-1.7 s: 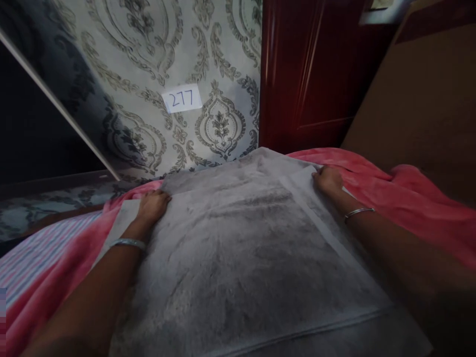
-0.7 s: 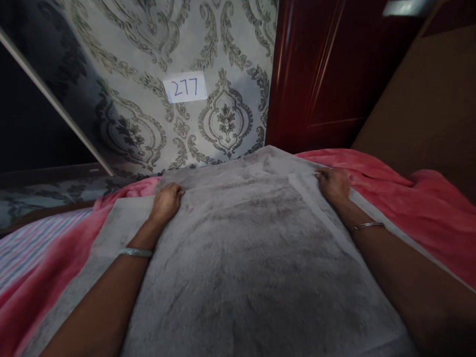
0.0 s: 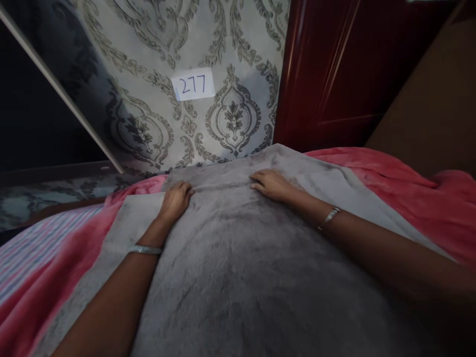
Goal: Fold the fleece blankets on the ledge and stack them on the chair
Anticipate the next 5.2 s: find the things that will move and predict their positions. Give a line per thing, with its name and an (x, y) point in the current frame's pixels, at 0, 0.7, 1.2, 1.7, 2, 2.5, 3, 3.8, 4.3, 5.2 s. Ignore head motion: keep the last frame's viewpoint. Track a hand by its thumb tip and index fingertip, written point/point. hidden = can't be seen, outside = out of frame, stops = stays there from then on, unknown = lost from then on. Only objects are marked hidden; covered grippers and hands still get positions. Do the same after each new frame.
small grey fleece blanket with pale stripes: (245, 258) (235, 259) (239, 257) (239, 257) (236, 238) (236, 238) (236, 238) (217, 237) (216, 234) (221, 244)
left hand: (191, 191)/(193, 191) (165, 195)/(163, 196) (156, 196)/(154, 197) (188, 189)/(187, 181) (249, 229)/(250, 206) (233, 222)/(231, 203) (198, 304)/(201, 266) outside/(262, 338) outside/(266, 342) outside
right hand: (251, 186)/(248, 181) (247, 182)/(247, 183) (261, 183)/(266, 183) (265, 180)/(268, 181) (272, 186)/(269, 175) (322, 192)/(324, 180) (371, 279)/(349, 240) (415, 331)/(378, 313) (448, 313)/(414, 299) (472, 340)/(433, 319)

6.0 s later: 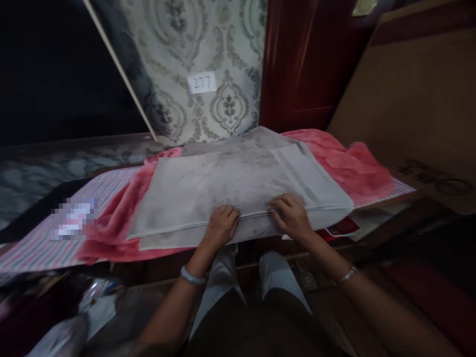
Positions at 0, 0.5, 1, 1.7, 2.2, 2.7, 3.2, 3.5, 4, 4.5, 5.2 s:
left hand: (238, 217)/(238, 218) (203, 224)/(205, 222) (174, 228)/(175, 226) (219, 202)/(219, 187) (219, 205)/(219, 191) (239, 183)/(237, 172) (185, 184)/(179, 177) (173, 176)/(166, 170) (174, 168)/(169, 164) (178, 169)/(175, 167) (154, 211)/(155, 200)
right hand: (270, 209)/(265, 205) (243, 220)/(239, 215) (243, 220)/(238, 214) (243, 199)/(244, 185) (266, 187)/(266, 175) (283, 174)/(281, 166) (283, 178)/(281, 171) (282, 179)/(281, 171) (284, 178)/(281, 170) (282, 175)/(280, 167) (284, 174)/(282, 168)

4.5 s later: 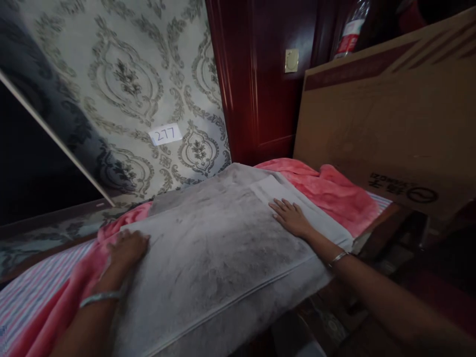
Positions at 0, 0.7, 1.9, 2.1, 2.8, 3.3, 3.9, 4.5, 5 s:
small grey fleece blanket with pale stripes: (216, 243) (216, 243) (216, 243) (224, 249) (215, 253) (223, 246) (249, 237) (240, 240) (227, 239)
left hand: (151, 236)/(148, 233) (113, 327)/(117, 299) (174, 329)/(183, 313) outside/(138, 332) outside (98, 287)/(108, 281) (238, 272)/(244, 251) (231, 289)/(246, 259) (229, 297)/(242, 270)
right hand: (274, 215)/(269, 205) (276, 213)/(271, 204) (243, 288)/(224, 280) (246, 289)/(229, 286) (243, 291)/(225, 288) (242, 291)/(223, 286) (258, 252)/(252, 235) (237, 223)/(234, 216) (217, 201)/(219, 203)

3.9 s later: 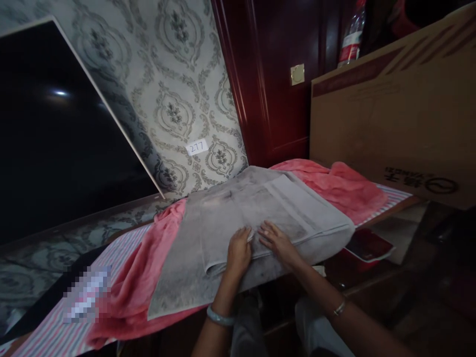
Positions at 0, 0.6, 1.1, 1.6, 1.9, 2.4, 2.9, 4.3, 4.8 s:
small grey fleece blanket with pale stripes: (257, 218) (250, 222) (242, 224) (240, 223) (242, 226) (244, 225) (248, 222) (247, 225) (241, 228)
left hand: (248, 243)/(253, 230) (243, 254)/(255, 236) (242, 262)/(252, 244) (252, 260)/(259, 246) (257, 260)/(262, 246) (257, 259)/(265, 245) (259, 258)/(267, 243) (232, 240)/(228, 228) (213, 252)/(203, 245)
right hand: (264, 230)/(261, 220) (249, 210)/(248, 206) (235, 196)/(237, 197) (231, 186)/(234, 188) (235, 189)/(236, 191) (240, 191)/(240, 192) (245, 194)/(243, 185) (228, 209)/(226, 202) (213, 204)/(214, 198)

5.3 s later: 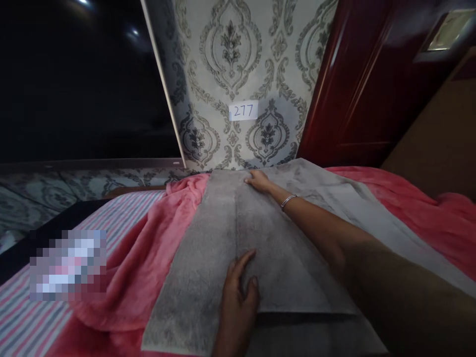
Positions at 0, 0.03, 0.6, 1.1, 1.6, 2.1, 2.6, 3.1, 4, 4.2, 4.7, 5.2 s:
small grey fleece blanket with pale stripes: (286, 238) (287, 238) (255, 256) (261, 256) (254, 247) (261, 254) (263, 256) (250, 260) (240, 252) (243, 255) (238, 247) (234, 246)
left hand: (247, 278)/(250, 252) (245, 278)/(247, 252) (181, 293)/(180, 274) (175, 291)/(172, 270) (267, 265)/(255, 241) (272, 274)/(268, 248) (277, 280)/(280, 261) (212, 225)/(219, 221) (211, 225)/(212, 209) (212, 225)/(212, 209) (208, 229)/(210, 207) (205, 232)/(204, 213)
right hand: (244, 181)/(245, 177) (243, 178)/(243, 175) (213, 198)/(214, 191) (295, 223)/(290, 211) (370, 255)/(361, 241) (378, 269)/(370, 266) (377, 263)/(356, 247) (240, 283)/(225, 266) (238, 296)/(225, 277) (265, 298)/(243, 268) (284, 309)/(260, 274) (285, 308)/(263, 271)

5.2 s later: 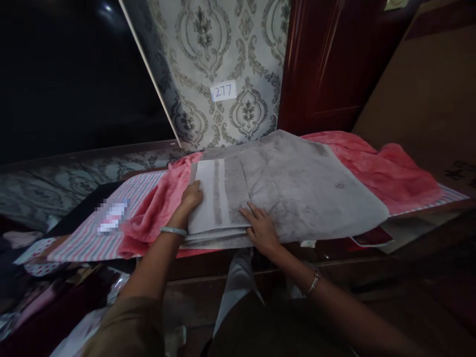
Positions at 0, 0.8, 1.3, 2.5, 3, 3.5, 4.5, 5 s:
small grey fleece blanket with pale stripes: (218, 195) (217, 196) (217, 196) (214, 200) (215, 200) (216, 200) (217, 200) (221, 174)
large grey fleece blanket: (286, 188) (286, 188) (286, 188) (286, 188) (289, 188) (291, 187) (291, 187) (291, 200)
left hand: (200, 193)/(198, 181) (196, 197)/(197, 189) (217, 181)/(215, 171) (198, 189)/(196, 193) unknown
right hand: (252, 227)/(239, 209) (249, 229)/(235, 212) (229, 220)/(221, 202) (231, 223)/(225, 210) (258, 191)/(246, 185) (254, 205)/(245, 197) (253, 208)/(245, 201) (274, 149)/(265, 152)

